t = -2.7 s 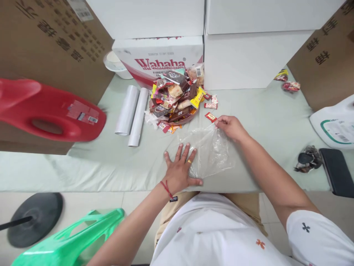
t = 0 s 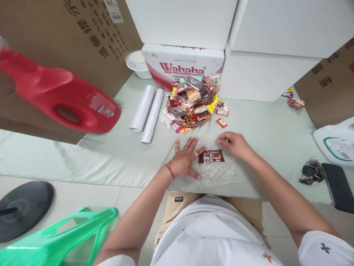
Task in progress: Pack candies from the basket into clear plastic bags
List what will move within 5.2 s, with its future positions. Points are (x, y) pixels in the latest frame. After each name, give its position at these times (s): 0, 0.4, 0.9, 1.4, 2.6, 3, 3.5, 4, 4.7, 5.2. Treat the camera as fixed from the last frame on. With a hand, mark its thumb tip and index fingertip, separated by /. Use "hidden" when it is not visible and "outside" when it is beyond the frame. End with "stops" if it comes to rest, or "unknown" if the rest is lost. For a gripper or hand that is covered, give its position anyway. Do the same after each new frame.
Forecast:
clear plastic bag: (216, 163) (216, 162) (213, 163) (205, 162) (211, 164) (212, 165) (213, 167) (213, 166) (218, 165) (214, 158)
yellow wrapped candy: (213, 104) (213, 104) (211, 155) (208, 155) (208, 155) (212, 151) (211, 154) (210, 155) (210, 155) (213, 155)
left hand: (200, 178)/(204, 148) (201, 178)/(204, 147) (200, 177)/(204, 146) (186, 152)/(185, 146) (204, 147)/(206, 150) (209, 161)/(216, 157) (206, 164)/(211, 163) (200, 195)/(207, 181) (206, 167)/(208, 159) (206, 175)/(211, 172)
right hand: (220, 140)/(219, 140) (212, 102)/(216, 98) (213, 150)/(216, 148) (214, 151)/(213, 148) (211, 160)/(203, 159) (212, 162)/(204, 161) (223, 154)/(216, 151) (235, 184)/(230, 171) (235, 172)/(233, 174) (225, 142)/(224, 146)

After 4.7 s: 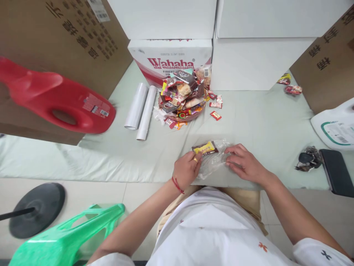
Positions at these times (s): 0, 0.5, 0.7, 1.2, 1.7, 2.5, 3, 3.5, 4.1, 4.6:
clear plastic bag: (211, 157) (208, 151) (206, 150) (204, 150) (200, 154) (204, 160) (211, 157) (216, 152) (219, 150) (218, 150)
brown chocolate packet: (205, 151) (207, 150) (206, 150) (205, 151) (200, 153) (203, 162) (208, 157) (214, 153) (214, 152) (216, 150)
yellow wrapped candy: (204, 149) (207, 148) (206, 148) (206, 150) (202, 154) (209, 160) (214, 160) (218, 154) stops
left hand: (200, 160)/(202, 152) (200, 167)/(205, 164) (208, 175)/(205, 163) (189, 151)/(188, 148) (185, 151)/(187, 148) (196, 165)/(202, 161) (215, 155)/(211, 152) stops
right hand: (229, 163)/(226, 165) (217, 134)/(217, 138) (213, 135)/(212, 137) (214, 137)/(214, 137) (206, 156)/(198, 151) (214, 161)/(205, 156) (214, 163)/(207, 152) (221, 139)/(219, 141) (238, 135)/(238, 133) (224, 138)/(225, 140)

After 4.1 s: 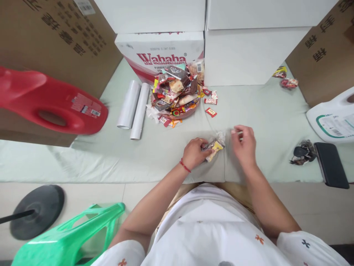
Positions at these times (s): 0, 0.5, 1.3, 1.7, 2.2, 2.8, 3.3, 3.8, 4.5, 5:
clear plastic bag: (214, 147) (214, 147) (209, 154) (214, 151) (231, 173) (288, 82) (288, 82) (288, 82) (285, 82) (292, 115)
brown chocolate packet: (210, 149) (212, 147) (208, 157) (215, 153) (231, 174) (290, 83) (290, 83) (290, 83) (287, 82) (293, 117)
yellow wrapped candy: (214, 151) (214, 151) (210, 155) (214, 149) (244, 121) (286, 81) (286, 81) (286, 81) (282, 82) (291, 113)
clear plastic bag: hidden hidden hidden hidden hidden hidden (151, 113) (151, 134) (166, 146) (169, 148)
left hand: (212, 151)/(208, 146) (212, 151)/(208, 148) (210, 165)/(213, 147) (211, 153)/(215, 151) (217, 166)/(212, 166) (197, 163)/(196, 165) (159, 120)/(153, 117) (155, 143)/(155, 145) (166, 155)/(167, 158) (170, 153)/(167, 151)
right hand: (232, 132)/(233, 130) (219, 135)/(220, 137) (214, 162)/(209, 145) (217, 156)/(215, 145) (235, 167)/(233, 166) (283, 102)/(274, 114) (256, 149)/(255, 151) (253, 150)/(251, 151) (283, 92)/(292, 88) (316, 92)/(318, 93)

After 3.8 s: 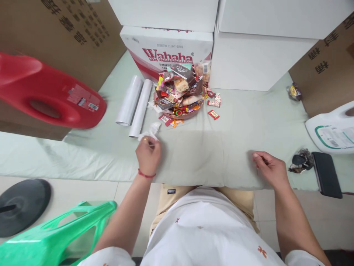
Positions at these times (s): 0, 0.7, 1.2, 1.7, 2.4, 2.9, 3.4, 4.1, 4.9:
clear plastic bag: (294, 92) (289, 91) (295, 124) hidden hidden hidden hidden hidden hidden
brown chocolate packet: (296, 93) (291, 91) (297, 126) hidden hidden hidden hidden hidden hidden
yellow wrapped candy: (293, 91) (286, 91) (294, 122) hidden hidden hidden hidden hidden hidden
clear plastic bag: (152, 132) (167, 146) (169, 148) (180, 150) (214, 154) (206, 148) (205, 166) (206, 165) (210, 167)
left hand: (156, 142)/(155, 144) (167, 155)/(167, 159) (171, 153)/(167, 150) (177, 156)/(174, 154) (197, 153)/(194, 156) (190, 159)/(188, 159) (194, 161)/(194, 158) (206, 161)/(202, 162) (206, 163)/(200, 166)
right hand: (255, 156)/(252, 156) (286, 100)/(294, 97) (319, 103)/(321, 105) unknown

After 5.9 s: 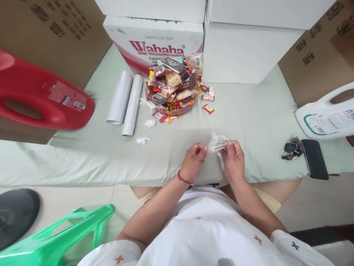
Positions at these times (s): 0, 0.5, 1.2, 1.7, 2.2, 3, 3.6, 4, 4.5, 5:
clear plastic bag: (218, 145) (215, 140) (225, 149) (229, 149) (219, 140) (205, 141) (206, 144) (206, 146) (207, 155) (208, 152)
left hand: (210, 147)/(205, 153) (198, 137)/(195, 143) (216, 141)/(219, 152) (222, 141)/(226, 154) (199, 138)/(199, 146) (182, 133)/(183, 143) (183, 129)/(184, 134) (181, 133)/(182, 139) (183, 145)/(183, 148) (178, 147)/(180, 151)
right hand: (229, 141)/(227, 147) (233, 135)/(231, 142) (241, 137)/(240, 144) (245, 137)/(243, 144) (246, 134)/(242, 137) (223, 141)/(224, 146) (225, 145)/(223, 151) (229, 144)/(230, 149) (230, 143)/(230, 142) (229, 130)/(233, 133)

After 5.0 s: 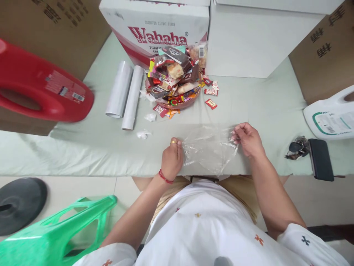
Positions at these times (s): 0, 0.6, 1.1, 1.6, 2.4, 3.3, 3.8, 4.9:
clear plastic bag: (209, 149) (215, 154) (217, 153) (211, 149) (203, 138) (203, 136) (203, 138) (205, 143)
left hand: (179, 142)/(181, 147) (204, 136)/(201, 138) (207, 139)/(202, 141) (186, 127)/(184, 131) (177, 120)/(176, 120) (175, 119)/(173, 119) (175, 122)/(173, 121) (203, 138)/(191, 124)
right hand: (233, 126)/(237, 130) (230, 124)/(231, 127) (230, 125)/(230, 128) (228, 120)/(229, 123) (222, 126)/(226, 130) (224, 138)/(225, 137) (197, 168)/(192, 168) (222, 139)/(222, 140)

